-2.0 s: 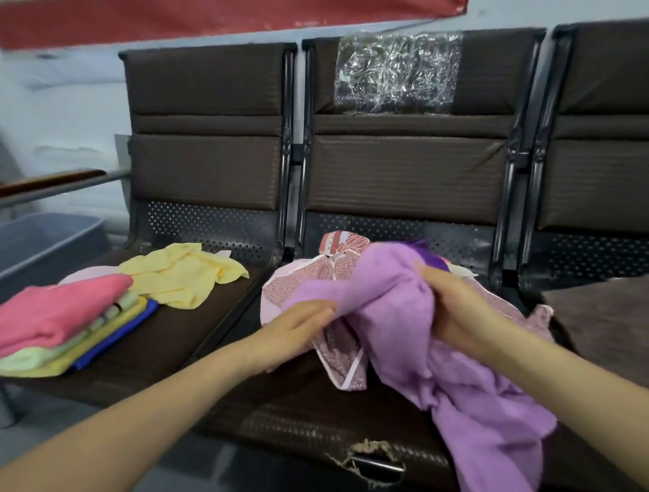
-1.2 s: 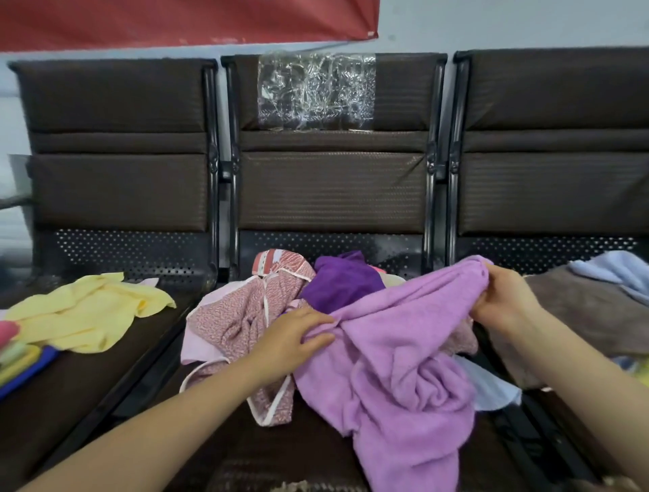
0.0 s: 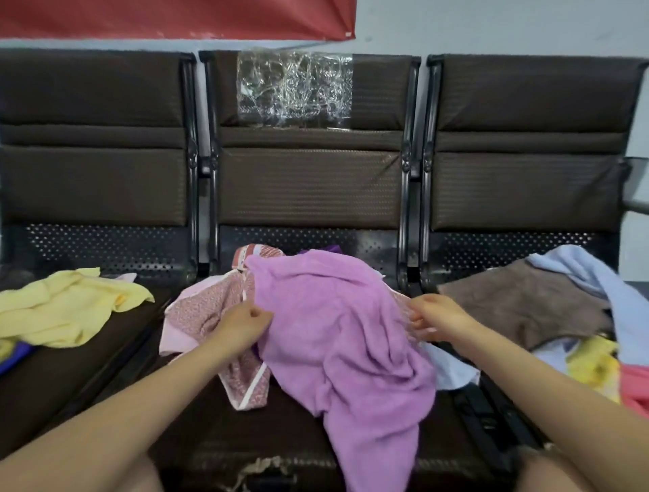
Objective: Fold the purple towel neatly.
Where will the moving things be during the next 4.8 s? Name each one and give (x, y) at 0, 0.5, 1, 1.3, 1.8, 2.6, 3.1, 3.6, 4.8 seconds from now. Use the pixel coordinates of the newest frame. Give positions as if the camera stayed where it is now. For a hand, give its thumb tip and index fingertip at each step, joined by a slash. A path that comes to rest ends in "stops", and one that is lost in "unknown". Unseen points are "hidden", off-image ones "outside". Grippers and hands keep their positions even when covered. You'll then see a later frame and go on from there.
light purple towel: (347, 350) (347, 353) (324, 341) (297, 337) (289, 336) (301, 336) (284, 325) (280, 334) (302, 328)
left hand: (269, 309)/(265, 322) (328, 366)/(321, 373) (250, 277)/(260, 275) (212, 297)/(201, 304) (333, 440)/(328, 415) (254, 339)/(256, 356) (241, 298)/(255, 312) (218, 277)/(218, 297) (235, 285)/(225, 296)
right hand: (401, 301)/(406, 313) (374, 337)/(387, 347) (402, 267)/(391, 273) (350, 318)/(359, 324) (353, 354)/(382, 352) (347, 335)/(341, 324) (301, 311)/(311, 334) (326, 324)/(349, 330) (374, 288)/(370, 286)

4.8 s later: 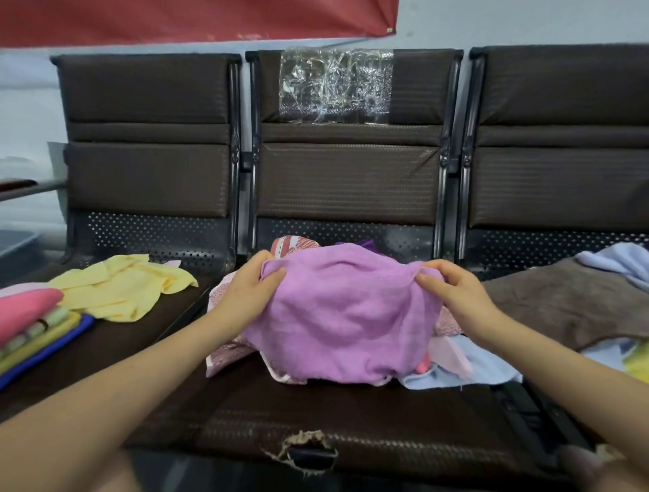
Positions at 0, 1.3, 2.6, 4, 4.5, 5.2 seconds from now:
light purple towel: (343, 312) (356, 345) (376, 211) (347, 335) (341, 351) (341, 333)
left hand: (280, 268)/(270, 279) (296, 275)/(290, 290) (236, 64)/(243, 60) (266, 230)/(266, 227) (248, 303)/(251, 309) (261, 323)/(255, 320)
right hand: (414, 277)/(410, 275) (415, 294)/(422, 297) (560, 61)/(550, 82) (426, 250)/(423, 242) (354, 299)/(352, 303) (325, 397)/(322, 373)

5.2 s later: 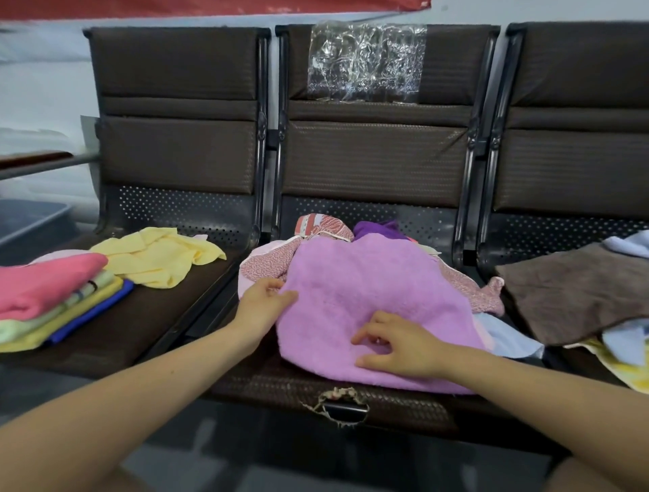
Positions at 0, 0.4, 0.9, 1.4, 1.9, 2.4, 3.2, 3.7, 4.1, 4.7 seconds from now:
light purple towel: (370, 304) (369, 306) (357, 311) (367, 307) (369, 300) (372, 298) (377, 354) (371, 317) stops
left hand: (294, 292)/(288, 289) (304, 310)/(291, 325) (260, 348)/(263, 328) (355, 394)/(348, 365) (366, 351)/(354, 355) (337, 344)/(305, 333) (297, 352)/(284, 359) (294, 259)/(286, 271) (296, 274)/(290, 282) (294, 279)/(280, 288)
right hand: (356, 360)/(351, 340) (357, 359)/(352, 341) (369, 368)/(363, 348) (390, 367)/(388, 367) (392, 361)/(401, 361) (448, 340)/(473, 346) (457, 358)/(471, 378) (440, 280)/(452, 293) (432, 287)/(454, 292) (450, 299)/(452, 310)

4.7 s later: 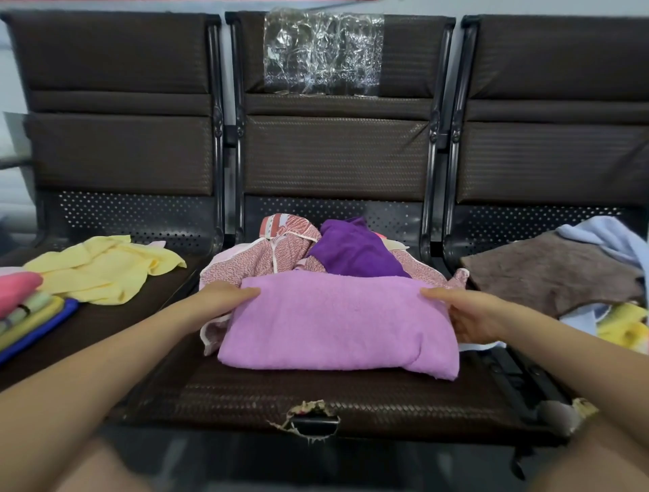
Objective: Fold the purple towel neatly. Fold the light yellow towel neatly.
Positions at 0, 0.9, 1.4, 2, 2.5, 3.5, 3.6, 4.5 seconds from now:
light purple towel: (341, 323) (353, 312) (316, 323) (312, 325) (318, 321) (89, 272) (19, 259) outside
left hand: (258, 286)/(245, 296) (256, 300)/(258, 305) (248, 288)/(262, 303) (258, 307)/(267, 315) (296, 315)/(285, 318) outside outside outside
right hand: (418, 296)/(421, 306) (458, 265)/(447, 275) (319, 264)/(316, 276) (355, 296)/(371, 304) (318, 314)/(342, 315) (43, 260)/(38, 266) outside (66, 259)/(82, 253)

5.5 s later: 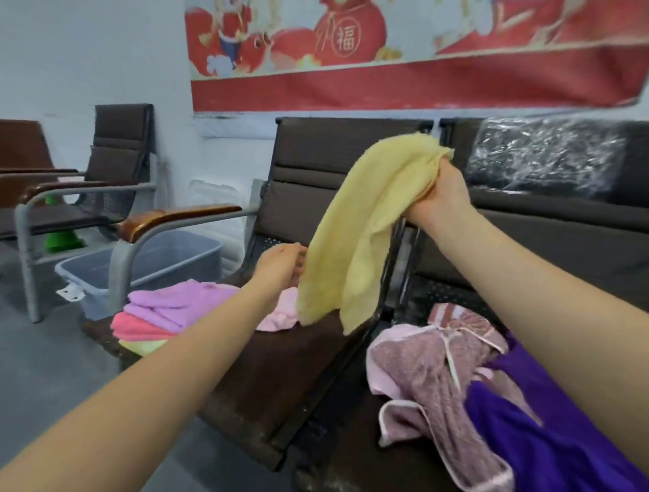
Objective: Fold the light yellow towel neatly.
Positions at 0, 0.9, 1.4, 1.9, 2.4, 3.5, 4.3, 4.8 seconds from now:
light yellow towel: (363, 228) (576, 468) (562, 485) (631, 488) (618, 484) outside (617, 486) (599, 456)
left hand: (300, 249)/(308, 255) (536, 381)/(533, 409) (552, 390)/(546, 407) (614, 449)/(595, 462) (509, 333)/(519, 346) (503, 384)/(502, 401) (492, 321)/(505, 339) (491, 301)/(491, 290)
right hand: (438, 152)/(401, 150) outside/(647, 397) (628, 445)/(632, 458) outside outside (648, 464)/outside outside outside

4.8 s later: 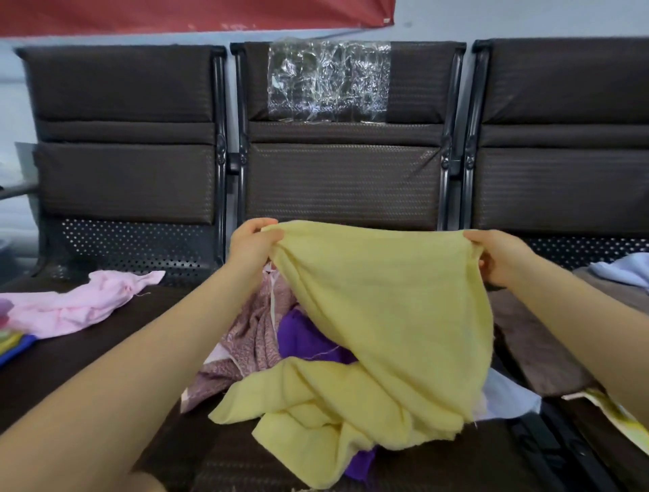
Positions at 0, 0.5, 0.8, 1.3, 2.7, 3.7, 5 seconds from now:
light yellow towel: (373, 340) (367, 360) (372, 356) (385, 354) (347, 345) (343, 343) (350, 335)
left hand: (281, 235)/(279, 223) (329, 275)/(321, 277) (355, 323)/(345, 344) (388, 320)/(394, 330) (309, 302)/(298, 304) (249, 275)/(263, 281) (307, 356)/(321, 353)
right hand: (464, 235)/(464, 237) (433, 271)/(436, 276) (449, 338)/(451, 337) (433, 297)/(421, 298) (447, 314)/(450, 318) (444, 284)/(458, 299) (362, 362)/(364, 371)

